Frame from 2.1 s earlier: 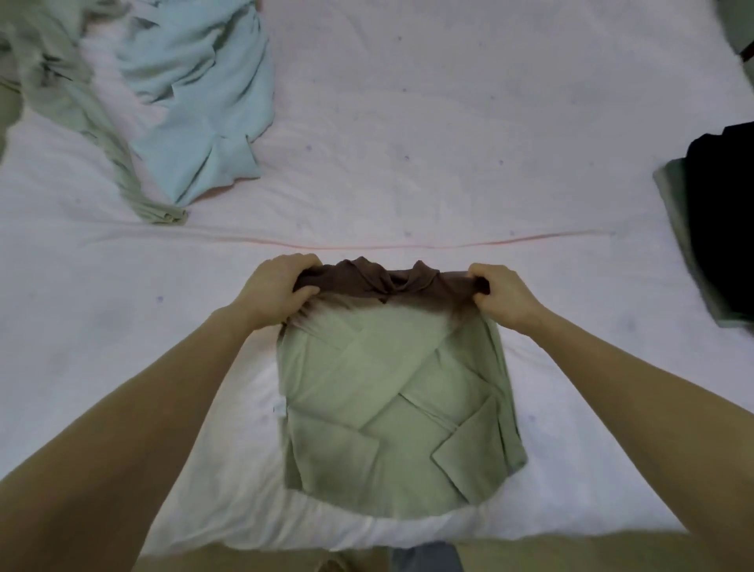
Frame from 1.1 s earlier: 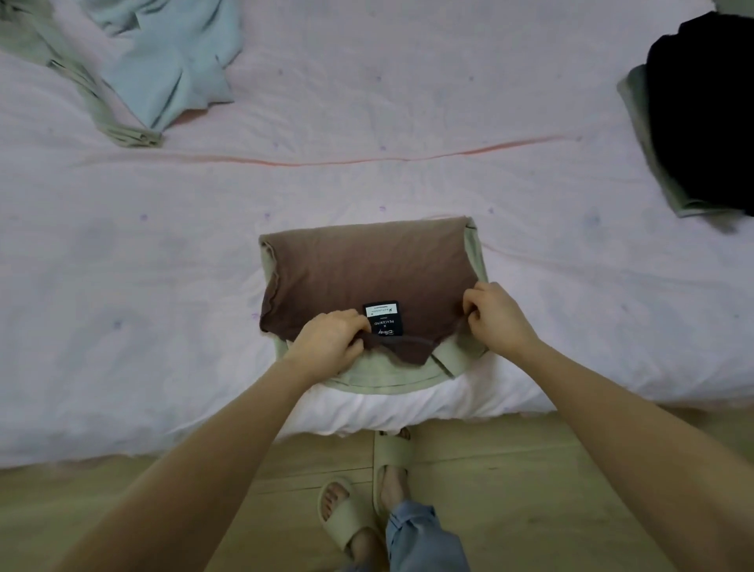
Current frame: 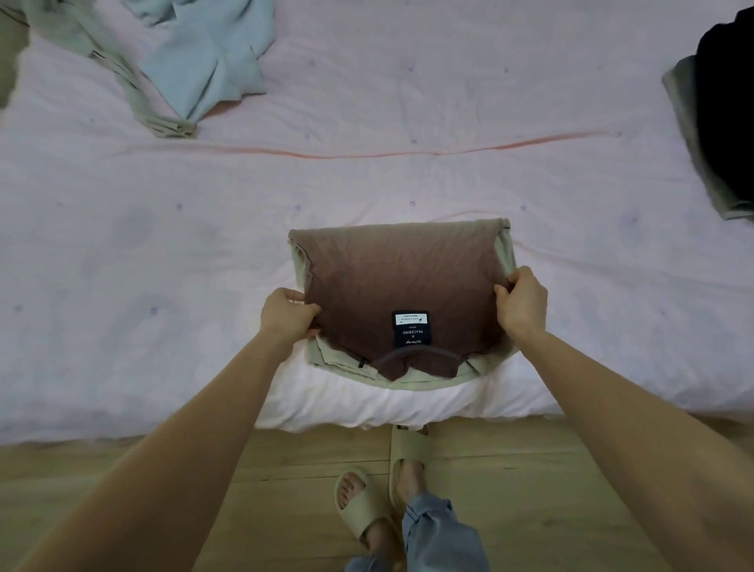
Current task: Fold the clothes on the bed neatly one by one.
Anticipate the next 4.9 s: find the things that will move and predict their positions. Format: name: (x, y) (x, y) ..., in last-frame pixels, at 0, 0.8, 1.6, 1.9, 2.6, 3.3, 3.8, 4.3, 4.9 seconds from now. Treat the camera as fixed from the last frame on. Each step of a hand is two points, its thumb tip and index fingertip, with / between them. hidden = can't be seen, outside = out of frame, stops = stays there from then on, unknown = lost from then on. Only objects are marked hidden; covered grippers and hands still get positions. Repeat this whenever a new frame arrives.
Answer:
brown and green gradient shirt: (405, 295) (422, 289) (588, 138) (563, 170) (568, 168) (580, 164) stops
beige long-sleeved turtleneck: (73, 29) (73, 29) (73, 29) (73, 29) (73, 29) (73, 29) (73, 29) (75, 2) outside
left hand: (312, 308)/(304, 302) (335, 268)/(336, 272) (572, 96)/(564, 81) (546, 157)/(526, 185) (586, 199)/(599, 172) (457, 148)/(443, 150) (50, 123)/(60, 130) (41, 164)/(54, 160) outside
right hand: (503, 283)/(508, 284) (528, 281)/(537, 286) (733, 107)/(738, 105) (667, 155)/(663, 181) (635, 186)/(636, 162) (562, 123)/(569, 132) (228, 88)/(239, 103) (144, 128)/(158, 107) outside

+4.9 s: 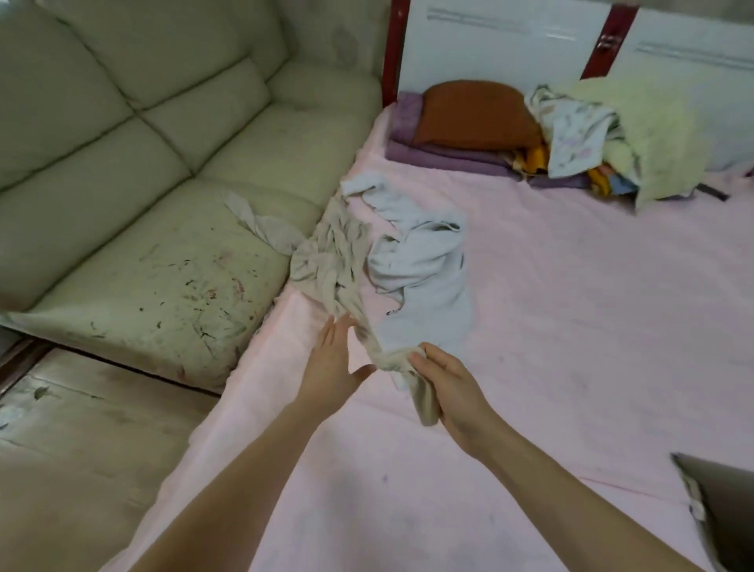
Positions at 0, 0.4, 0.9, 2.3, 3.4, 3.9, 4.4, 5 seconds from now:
beige long-sleeved turtleneck: (332, 262) (341, 347) (441, 502) (444, 476) (511, 440) (530, 497) (560, 456) (550, 462)
left hand: (375, 364)/(355, 316) (393, 423)/(389, 424) outside unknown
right hand: (408, 355)/(408, 369) (582, 403)/(623, 434) outside unknown

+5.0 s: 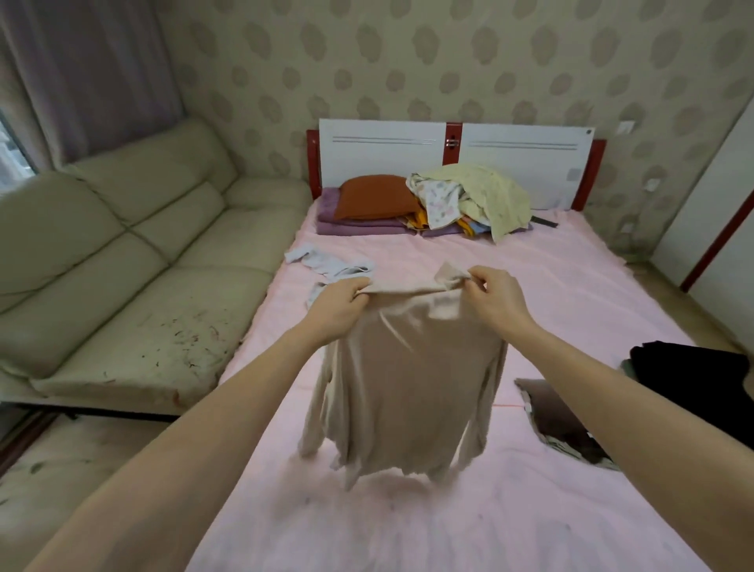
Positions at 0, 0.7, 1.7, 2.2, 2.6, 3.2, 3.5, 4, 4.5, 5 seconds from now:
beige long-sleeved turtleneck: (410, 377) (381, 423) (401, 405) (375, 478) outside outside outside outside outside outside
left hand: (364, 291)/(363, 306) (357, 344)/(358, 345) (327, 306)/(322, 311) (276, 342)/(279, 341) (214, 407)/(221, 370) (293, 518)/(344, 528) (323, 541)/outside (305, 509)/(329, 502) (325, 542)/(341, 506) (304, 408)/(288, 424)
right hand: (468, 281)/(462, 290) (408, 349)/(411, 354) (453, 303)/(456, 316) (424, 391)/(436, 411) (480, 393)/(480, 406) (528, 478)/(512, 483) outside (527, 557)/(515, 526) (520, 458)/(517, 477) (507, 436)/(502, 436)

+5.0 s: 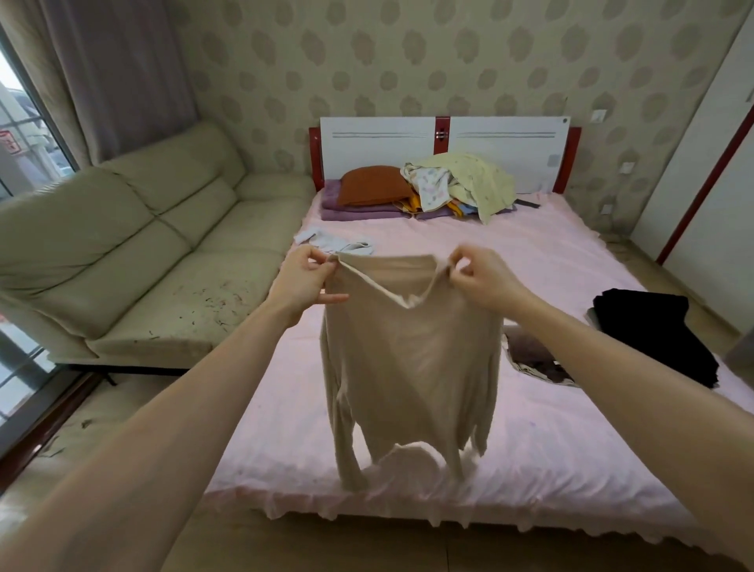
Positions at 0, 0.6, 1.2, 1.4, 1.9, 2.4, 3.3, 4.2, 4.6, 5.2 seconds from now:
beige long-sleeved turtleneck: (406, 360) (396, 383) (383, 377) (386, 364) (374, 346) (379, 359) (374, 348) (372, 368) (369, 371) (367, 371)
left hand: (334, 256)/(326, 261) (325, 315)/(323, 330) (337, 279)/(334, 287) (346, 282)/(341, 289) (350, 291)/(350, 300) (360, 309)/(352, 315) (419, 350)/(417, 335) (382, 454)/(387, 422) (368, 422)/(377, 429) (363, 417)/(385, 429)
right hand: (448, 266)/(446, 268) (444, 265)/(444, 259) (452, 289)/(454, 287) (439, 291)/(437, 288) (404, 302)/(402, 299) (398, 311)/(399, 313) (448, 344)/(447, 346) (402, 428)/(406, 433) (391, 434)/(383, 426) (369, 422)/(371, 420)

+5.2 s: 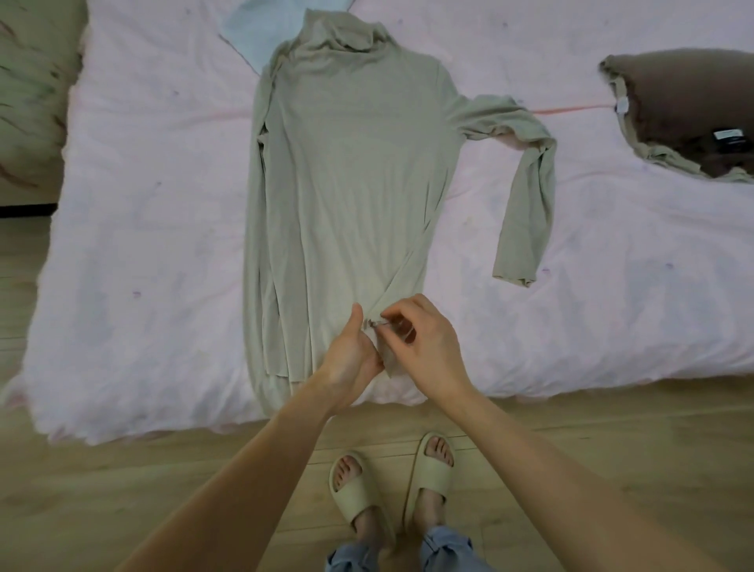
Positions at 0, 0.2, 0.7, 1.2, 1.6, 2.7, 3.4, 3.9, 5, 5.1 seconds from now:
beige long-sleeved turtleneck: (356, 206) (353, 206) (369, 209) (394, 215) (387, 232) (362, 230) (360, 242) (335, 247) (360, 213) (355, 214)
left hand: (361, 308)/(409, 321) (389, 303)/(417, 321) (380, 356)/(399, 339) (368, 373)/(396, 357) (289, 339)/(275, 321) (267, 397)/(273, 371) (275, 353)/(276, 355) (212, 406)/(217, 400) (256, 218)/(264, 217) (261, 212)/(267, 215)
right hand: (378, 324)/(382, 318) (409, 318)/(409, 313) (524, 332)/(531, 323) (566, 362)/(541, 337) (485, 342)/(481, 335) (294, 394)/(305, 364) (293, 341)/(297, 354) (284, 400)/(273, 388) (265, 162)/(256, 146) (266, 143)/(259, 142)

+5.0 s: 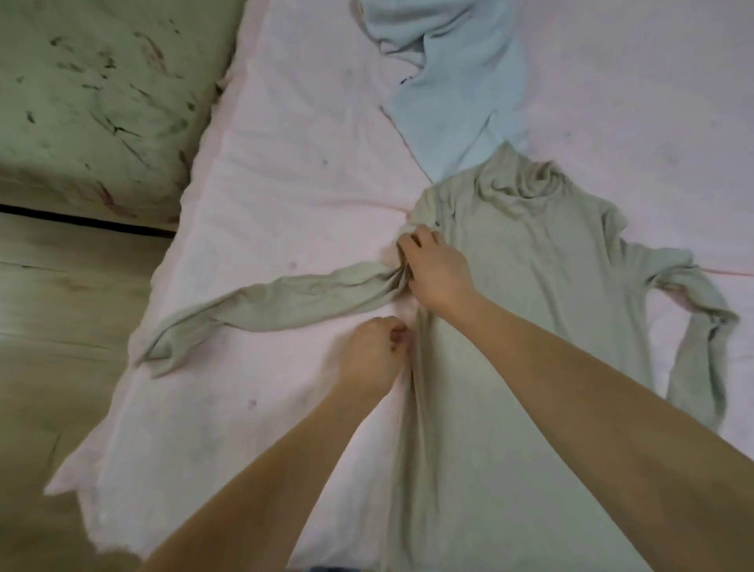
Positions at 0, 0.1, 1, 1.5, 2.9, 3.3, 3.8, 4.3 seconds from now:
beige long-sleeved turtleneck: (530, 366) (524, 365) (523, 339) (511, 361) (507, 360) (520, 328) (526, 291) (522, 292)
left hand: (400, 334)/(403, 331) (404, 327)/(407, 328) (403, 437)/(396, 434) (374, 511)/(376, 531) (486, 275)/(482, 239) (502, 225)/(506, 188) (527, 162)/(512, 170) (513, 156)/(499, 148)
right hand: (416, 267)/(407, 246) (420, 246)/(409, 240) (411, 369)/(386, 362) (378, 414)/(372, 412) (502, 262)/(508, 228) (545, 259)/(545, 232) (559, 168)/(547, 149) (558, 158)/(555, 171)

